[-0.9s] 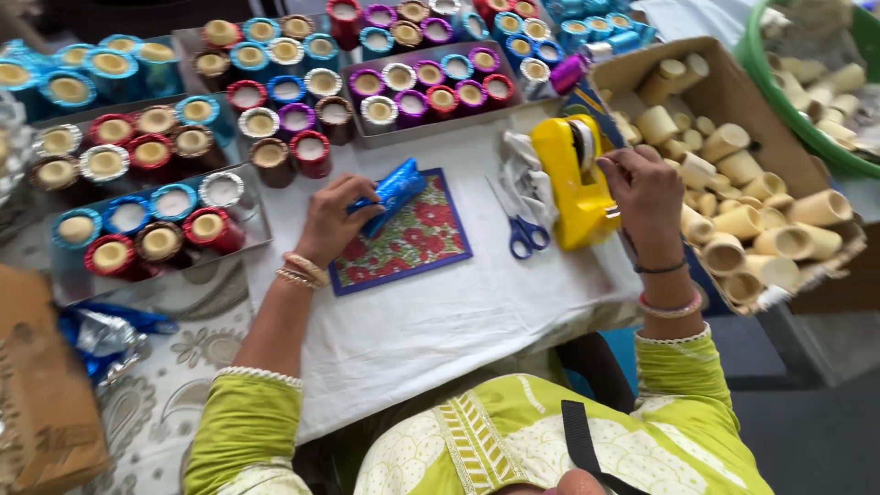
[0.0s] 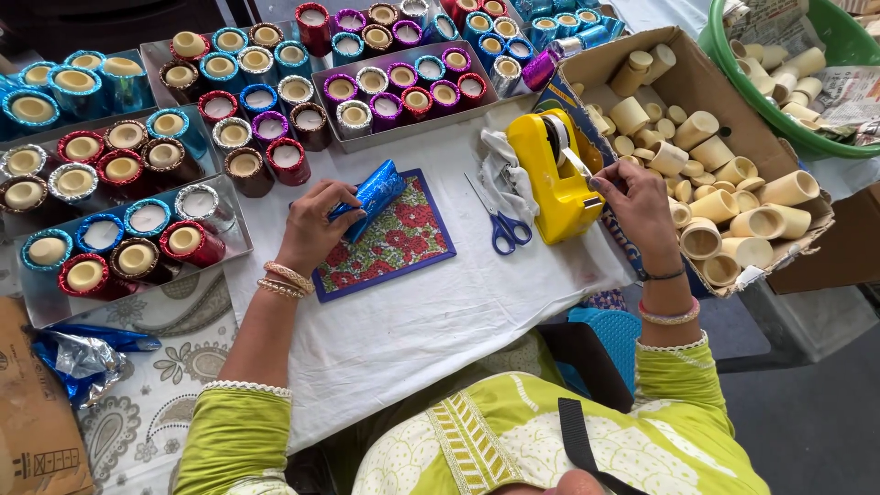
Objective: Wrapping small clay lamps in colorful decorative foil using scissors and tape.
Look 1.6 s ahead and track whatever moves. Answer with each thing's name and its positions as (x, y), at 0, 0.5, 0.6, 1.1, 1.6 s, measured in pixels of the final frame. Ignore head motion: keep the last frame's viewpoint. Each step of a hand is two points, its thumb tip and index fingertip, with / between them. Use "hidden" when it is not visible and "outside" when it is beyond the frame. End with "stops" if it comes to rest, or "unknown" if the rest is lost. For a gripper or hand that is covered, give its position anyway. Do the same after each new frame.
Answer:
piece of clear tape: (577, 165) (594, 202) (593, 203) (586, 228) (419, 200)
right hand: (591, 182)/(596, 180) (599, 206)/(610, 201) (597, 208)/(607, 205) (580, 226)/(582, 228) (421, 209)/(425, 207)

